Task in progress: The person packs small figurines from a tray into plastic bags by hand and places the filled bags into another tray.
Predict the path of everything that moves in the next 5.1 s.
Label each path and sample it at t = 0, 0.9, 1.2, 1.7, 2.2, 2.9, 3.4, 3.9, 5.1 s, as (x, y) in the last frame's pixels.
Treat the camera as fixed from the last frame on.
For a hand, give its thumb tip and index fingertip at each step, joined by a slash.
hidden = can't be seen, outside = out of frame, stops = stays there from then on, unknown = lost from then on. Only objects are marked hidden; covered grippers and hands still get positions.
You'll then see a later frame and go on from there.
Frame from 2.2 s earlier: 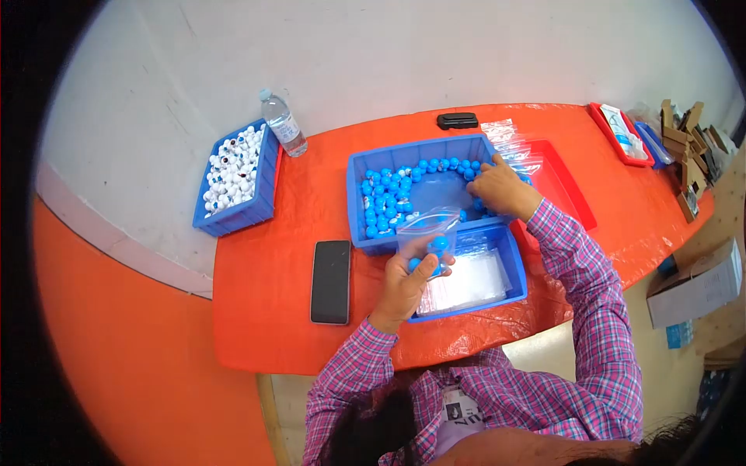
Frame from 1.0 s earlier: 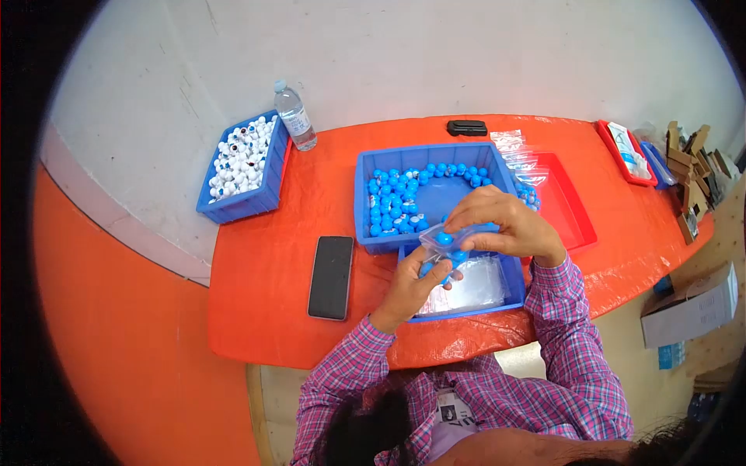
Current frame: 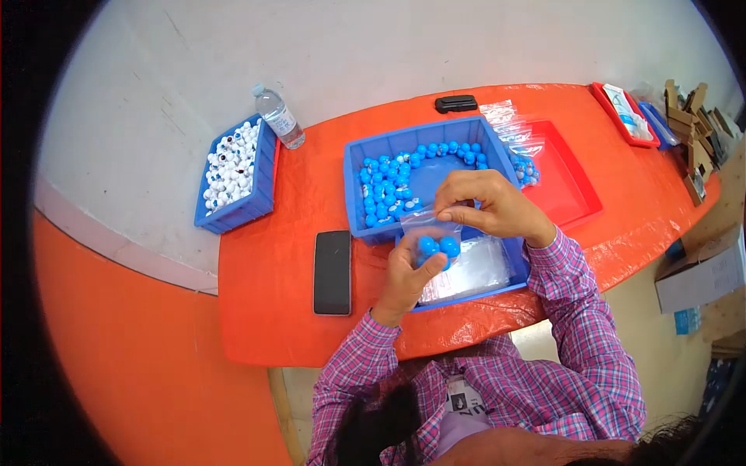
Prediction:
clear zip bag: (434, 239) (418, 224) (426, 229) (444, 250) (451, 233) (425, 238) (419, 221) (534, 154) (526, 173)
left hand: (443, 257)/(439, 227) (442, 256)/(432, 222) (446, 259)/(438, 226) (436, 253)/(432, 238) (426, 250)/(423, 243) (444, 260)/(421, 209) (436, 267)/(432, 213) (436, 261)/(434, 214) (441, 257)/(441, 225)
right hand: (444, 217)/(443, 216) (440, 237)/(439, 217) (446, 210)/(443, 202) (450, 238)/(452, 235) (462, 216)/(467, 213) (435, 221)/(426, 201) (437, 201)/(433, 202) (553, 148)/(549, 145) (564, 444)/(602, 457)

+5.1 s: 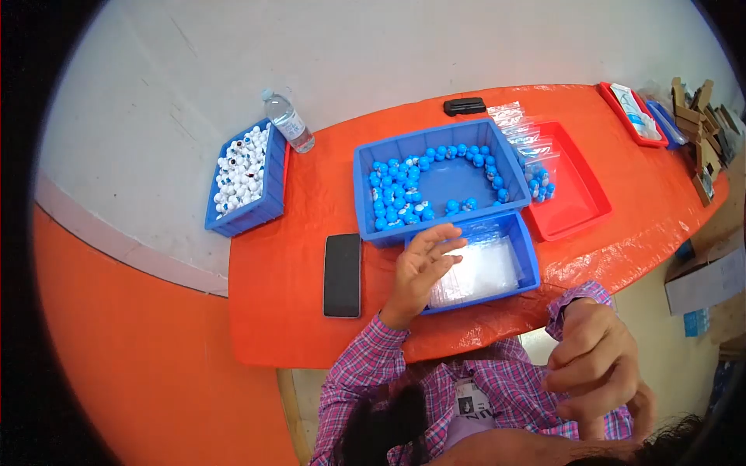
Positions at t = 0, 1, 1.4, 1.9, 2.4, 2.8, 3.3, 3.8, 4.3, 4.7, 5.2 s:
clear zip bag: hidden (470, 267) (435, 224) (418, 227) (425, 223) (431, 214) (430, 218) (435, 220) (457, 241) (465, 236) (458, 271)
left hand: (450, 260)/(450, 228) (449, 254)/(450, 240) (414, 234)/(409, 216) (416, 236)/(395, 212) (432, 247)/(423, 236) (440, 250)/(434, 241) (428, 247)/(425, 245) (423, 250)/(420, 250) (435, 254)/(433, 252) (453, 270)/(449, 241) (476, 295)/(478, 243)
right hand: (568, 449)/(604, 462) (487, 251)/(477, 225) (453, 241)/(446, 226) (447, 239)/(442, 232) (445, 239)/(447, 235) (451, 250)/(454, 244) (450, 241)/(457, 238) (445, 255)/(445, 249) (464, 271)/(461, 265) (491, 251)/(480, 248) (475, 281)/(468, 276)

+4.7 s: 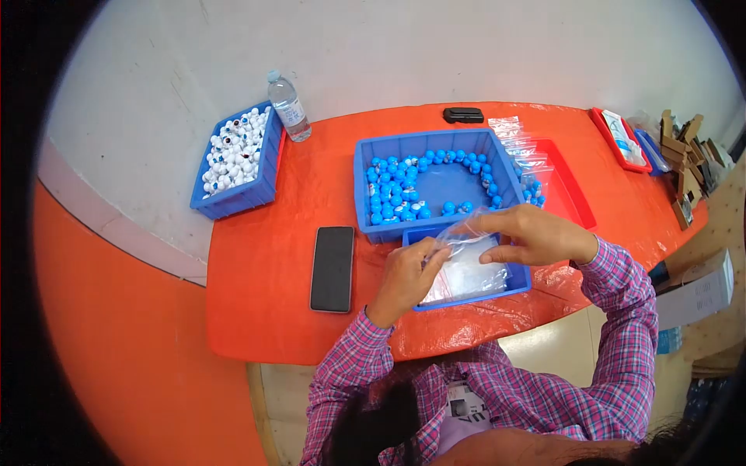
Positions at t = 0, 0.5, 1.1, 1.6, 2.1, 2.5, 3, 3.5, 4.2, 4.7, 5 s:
clear zip bag: (463, 235) (455, 269) (447, 255) (444, 247) (443, 247) (430, 237) (442, 239) (451, 247) stops
pair of blue figurines: (451, 209) (451, 209) (451, 209) (451, 209) (451, 209) (451, 209) (445, 202) (471, 211) (456, 237) stops
left hand: (446, 269)/(444, 240) (472, 293)/(474, 243) (461, 281)/(465, 239) (447, 293)/(464, 232) (460, 281)/(457, 219) (454, 271)/(450, 217) (459, 268)/(461, 251) (461, 265)/(463, 255) (458, 255)/(463, 231) stops
right hand: (490, 250)/(480, 246) (474, 278)/(467, 273) (462, 242)/(460, 239) (465, 231)/(460, 228) (468, 237)/(460, 232) (454, 198)/(446, 193) (451, 205)/(442, 194) (474, 219)/(463, 203) (464, 208)/(459, 196) stops

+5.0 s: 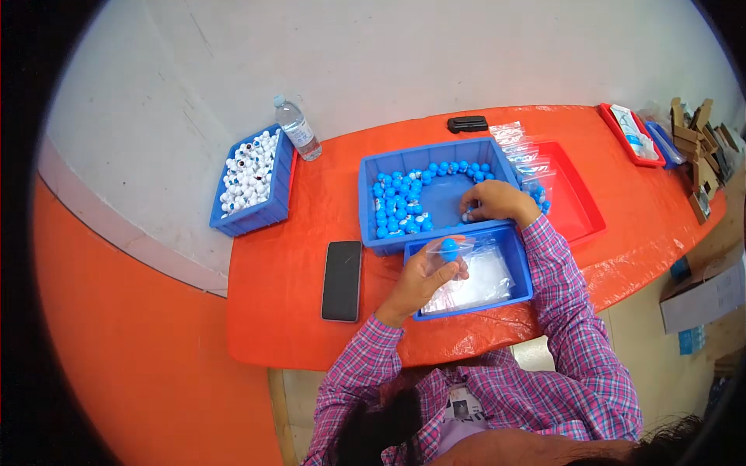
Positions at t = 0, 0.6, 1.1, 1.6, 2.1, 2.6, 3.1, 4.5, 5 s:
clear zip bag: (450, 256) (443, 252) (441, 250) (433, 251) (434, 255) (438, 235) (450, 230) stops
pair of blue figurines: (449, 249) (438, 245) (437, 244) (424, 253) (425, 260) (437, 262) hidden hidden hidden
pair of blue figurines: (469, 214) (458, 225) (451, 227) (441, 240) (438, 249) (442, 247) hidden hidden hidden
left hand: (458, 267)/(462, 239) (450, 264)/(447, 233) (447, 263)/(442, 232) (444, 258)/(437, 227) (449, 266)/(442, 233) (459, 277)/(443, 222) (452, 268)/(441, 223) (437, 254)/(433, 221) (437, 253)/(435, 224)
right hand: (472, 216)/(466, 208) (464, 232)/(457, 218) (450, 232)/(456, 222) (445, 246)/(449, 231) (455, 249)/(454, 243) (457, 216)/(460, 215) (469, 224)/(469, 220) (465, 233)/(462, 228) (468, 223)/(472, 223)

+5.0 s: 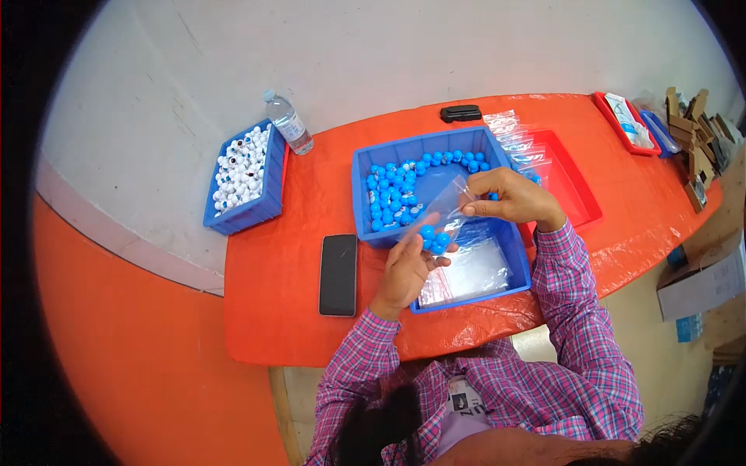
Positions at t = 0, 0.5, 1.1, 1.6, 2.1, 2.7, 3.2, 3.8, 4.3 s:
clear zip bag: (444, 218) (447, 218) (447, 252) (429, 235) (423, 232) (438, 239) (438, 241) (431, 229) (440, 235)
pair of blue figurines: hidden hidden hidden (484, 174) (477, 170) (453, 212) (444, 229) hidden hidden
pair of blue figurines: hidden hidden hidden hidden hidden (471, 168) (471, 168) (478, 170) (455, 203)
left hand: (433, 245)/(431, 215) (429, 244)/(439, 221) (444, 270)/(462, 246) (457, 267)/(461, 239) (401, 229)/(445, 221) (442, 252)/(437, 226) (445, 253)/(437, 226) (443, 244)/(436, 226) (446, 250)/(439, 236)
right hand: (464, 214)/(468, 214) (461, 212)/(471, 207) (446, 247)/(453, 236) (479, 182)/(480, 178) (480, 173)/(477, 171) (463, 217)/(458, 205) (454, 221)/(453, 214) (485, 180)/(483, 178) (461, 204)/(458, 193)

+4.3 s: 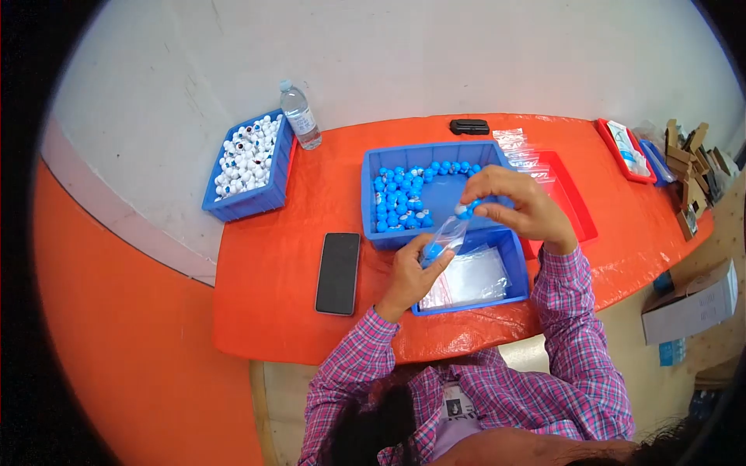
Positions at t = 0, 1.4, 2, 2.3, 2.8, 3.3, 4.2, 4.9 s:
clear zip bag: (444, 240) (461, 254) (434, 220) (412, 204) (409, 208) (412, 214) (424, 213) (423, 219)
left hand: (449, 255)/(443, 241) (432, 252)/(442, 228) (441, 260)/(437, 230) (410, 235)/(409, 211) (417, 240)/(414, 217) (418, 239)/(422, 223) (430, 246)/(428, 222) (417, 233)/(421, 214)
right hand: (473, 210)/(471, 199) (467, 229)/(466, 229) (459, 199)/(442, 188) (446, 221)/(434, 202) (443, 230)/(437, 215) (436, 231)/(429, 214) (446, 203)/(444, 200) (444, 204)/(442, 203)

